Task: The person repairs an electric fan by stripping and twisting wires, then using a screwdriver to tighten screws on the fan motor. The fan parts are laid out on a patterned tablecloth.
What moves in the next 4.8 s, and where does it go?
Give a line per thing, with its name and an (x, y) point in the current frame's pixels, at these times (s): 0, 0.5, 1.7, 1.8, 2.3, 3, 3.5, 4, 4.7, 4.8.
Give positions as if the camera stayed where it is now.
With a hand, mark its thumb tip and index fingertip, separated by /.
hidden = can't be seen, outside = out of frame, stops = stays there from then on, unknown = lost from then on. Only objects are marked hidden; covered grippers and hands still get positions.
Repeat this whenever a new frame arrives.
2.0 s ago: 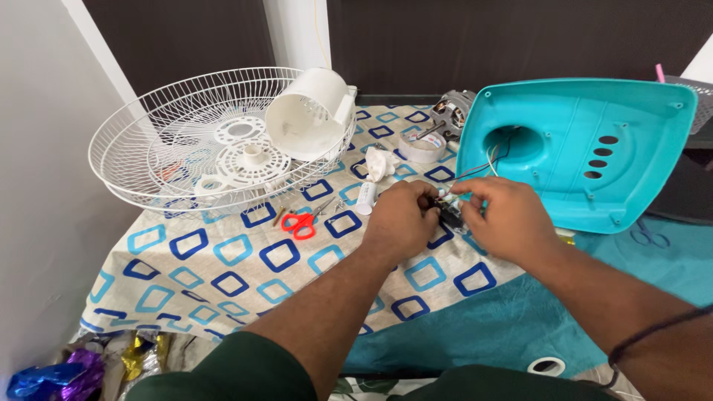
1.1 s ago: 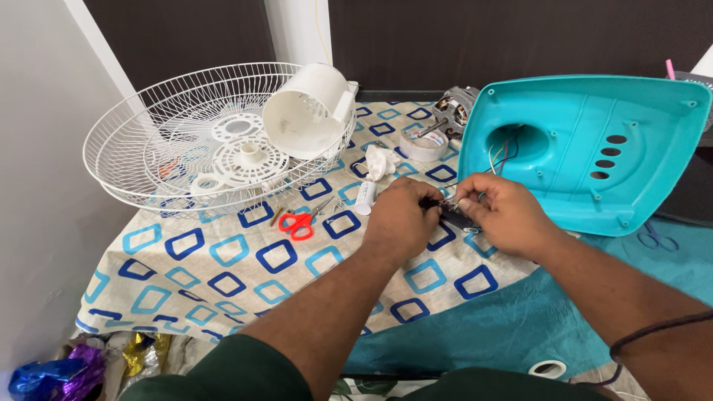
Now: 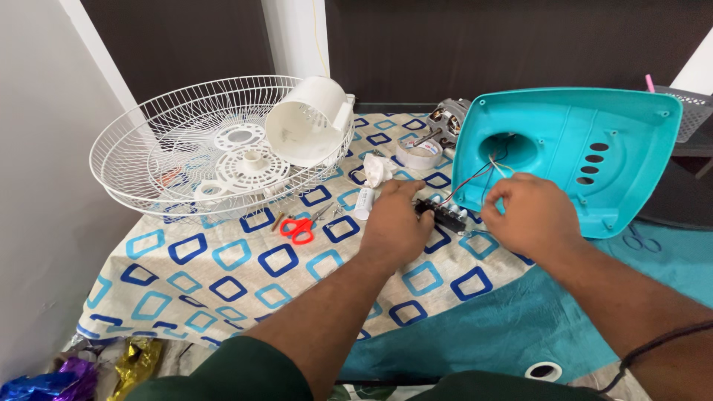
black switch block with white buttons: (442, 212) (436, 214) (423, 209) (384, 207) (288, 225) (341, 184) stops
bundle of colored wires: (488, 168) (481, 171) (495, 187) (497, 191) (479, 203) (479, 196) (476, 196) (501, 189) stops
yellow-handled screwdriver: (558, 249) (558, 249) (558, 249) (558, 249) (558, 249) (558, 249) (558, 249) (532, 241) (467, 246) (446, 241)
left hand: (430, 214)/(422, 185) (439, 219)/(434, 213) (411, 227)/(408, 219) (377, 227)/(368, 216) (290, 250)/(290, 240) (337, 210)/(346, 201) (353, 215)/(345, 199) (428, 235)/(426, 229) (452, 234)/(453, 238) (415, 226)/(419, 228)
right hand: (489, 206)/(492, 202) (448, 215)/(448, 209) (475, 199)/(480, 203) (470, 205)/(478, 207) (463, 209)/(472, 212) (460, 212)/(471, 218) (507, 179)/(498, 193) (523, 254)/(527, 237) (475, 261)/(482, 235) (481, 245)/(485, 223)

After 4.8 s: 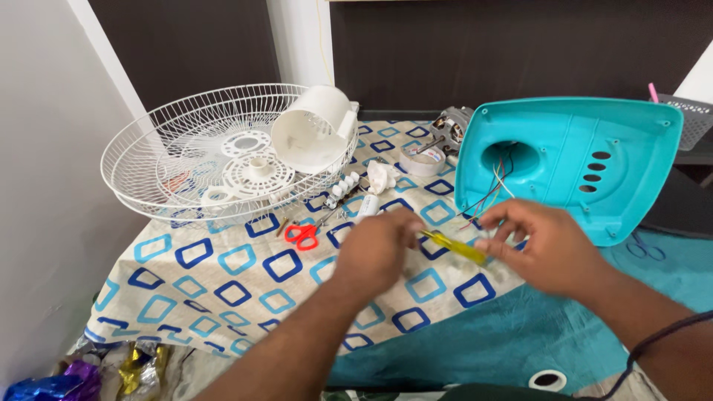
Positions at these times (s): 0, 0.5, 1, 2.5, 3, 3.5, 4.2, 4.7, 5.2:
bundle of colored wires: (495, 190) (495, 190) (495, 190) (495, 190) (495, 190) (495, 190) (478, 183) (481, 193) (484, 198)
yellow-handled screwdriver: (446, 242) (314, 211) (331, 215) (318, 227) stops
strip of clear tape: hidden hidden hidden hidden hidden (711, 158) (563, 227) (508, 206) (515, 233)
left hand: (416, 229)/(420, 230) (300, 217)/(298, 214) (324, 225)/(320, 220) (472, 187)/(453, 178) (457, 189)/(439, 183) (455, 171)/(438, 160) (472, 191)/(461, 201) (476, 197)/(482, 206) (481, 202)/(480, 205)
right hand: (480, 247)/(485, 225) (473, 226)/(483, 185) (488, 226)/(498, 197) (677, 72)/(665, 83) (696, 83)/(681, 89) (702, 171)/(689, 174) (550, 218)/(536, 220) (502, 207)/(496, 206) (511, 197)/(497, 213)

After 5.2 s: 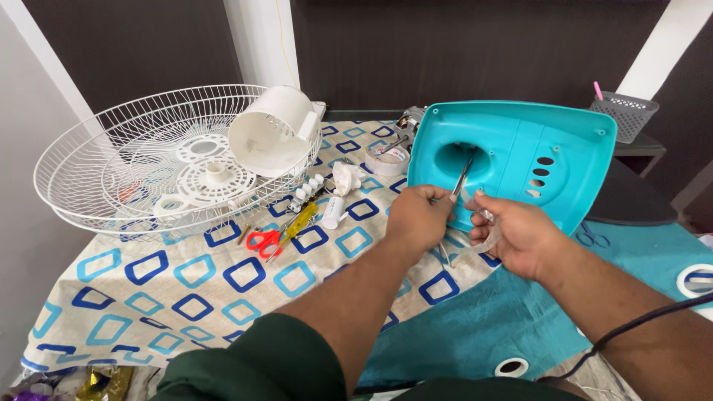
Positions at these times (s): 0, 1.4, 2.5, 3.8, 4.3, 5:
bundle of colored wires: (455, 195) (441, 203) stops
strip of clear tape: (486, 228) (391, 214) (398, 221) (409, 222) (402, 222) (395, 235)
small blue scissors: (590, 236) (587, 233) (562, 211) (441, 252) (427, 250) (419, 257)
left hand: (453, 200)/(452, 202) (399, 211)/(396, 204) (400, 228)/(408, 216) (379, 215)/(365, 202) (399, 230)/(400, 233) (400, 238)/(400, 246)
right hand: (481, 194)/(468, 209) (575, 244)/(586, 240) (584, 217)/(578, 210) (449, 254)/(431, 248) (424, 269)/(418, 255) (411, 265)/(409, 272)

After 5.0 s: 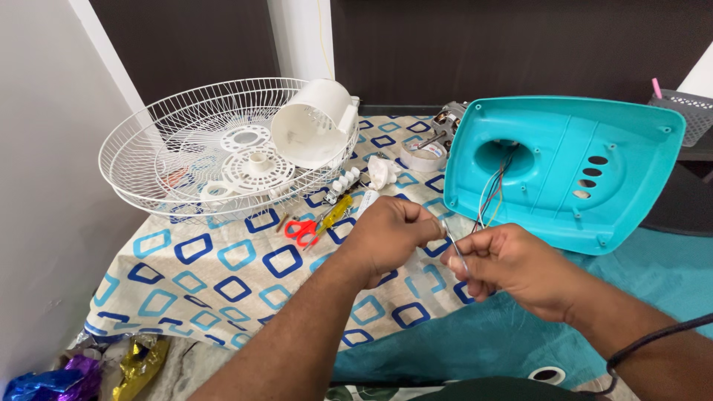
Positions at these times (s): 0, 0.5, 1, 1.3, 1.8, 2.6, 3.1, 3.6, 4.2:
strip of clear tape: (436, 227) (400, 279) (402, 276) (404, 281) (408, 276) (315, 265) (322, 269) (322, 266) (322, 262)
small blue scissors: (458, 252) (455, 277) (456, 272) (454, 261) (468, 273) (407, 217) (404, 221) (403, 222) (413, 222)
left hand: (441, 231)/(440, 239) (431, 254)/(431, 259) (430, 244)/(432, 249) (432, 242)/(432, 247) (424, 234)/(423, 240) (312, 222)/(310, 221) (306, 236)/(311, 235) (298, 259)/(311, 247) (308, 230)/(308, 218)
right hand: (451, 259)/(447, 266) (453, 293)/(447, 296) (452, 286)/(447, 292) (453, 267)/(447, 280) (460, 270)/(452, 286) (426, 230)/(430, 221) (420, 232)/(420, 229) (416, 246)/(420, 232) (423, 257)/(418, 234)

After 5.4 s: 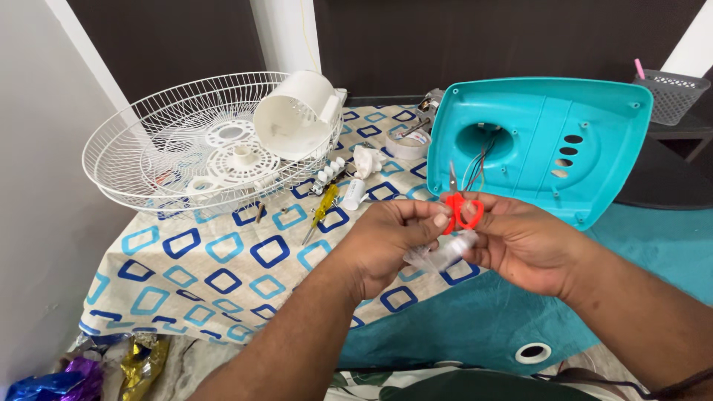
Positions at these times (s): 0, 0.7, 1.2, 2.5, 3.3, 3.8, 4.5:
strip of clear tape: (439, 253) (407, 224) (412, 234) (397, 203) (421, 204) (417, 203) (409, 207)
red-handled scissors: (459, 207) (465, 197) (454, 221) (463, 232) (429, 265) (436, 240) (436, 235)
left hand: (445, 218)/(451, 216) (406, 184)/(397, 198) (396, 173)/(394, 190) (386, 192)/(389, 197) (387, 197)/(383, 204) (398, 196)/(394, 202) (386, 198)/(385, 202)
right hand: (469, 206)/(444, 206) (469, 192)/(450, 177) (436, 231)/(442, 232) (446, 221)/(442, 242) (421, 259)/(415, 278) (422, 233)/(425, 256) (424, 228)/(426, 253)

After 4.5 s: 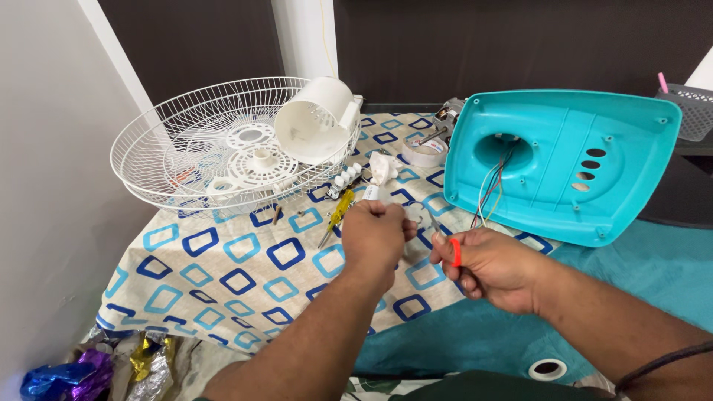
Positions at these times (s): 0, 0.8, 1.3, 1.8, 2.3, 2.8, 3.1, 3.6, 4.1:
strip of clear tape: (422, 216) (379, 195) (396, 199) (420, 217) (434, 202) (443, 213) (495, 220) (484, 175) (579, 198)
red-handled scissors: (450, 245) (468, 243) (463, 236) (463, 224) (479, 212) (501, 212) (505, 216) (512, 223) (591, 241)
left hand: (400, 206)/(398, 210) (398, 187)/(409, 202) (415, 190)/(429, 209) (386, 178)/(433, 198) (438, 196)/(426, 200) (459, 207)/(456, 210) (464, 223)/(468, 216) (473, 212)/(475, 211) (422, 142)/(404, 141)
right hand: (436, 237)/(437, 263) (458, 230)/(455, 251) (451, 221)/(447, 235) (458, 213)/(436, 213) (467, 202)/(458, 209) (484, 212)/(482, 217) (493, 216)/(485, 219) (496, 222)/(487, 222) (569, 248)/(590, 251)

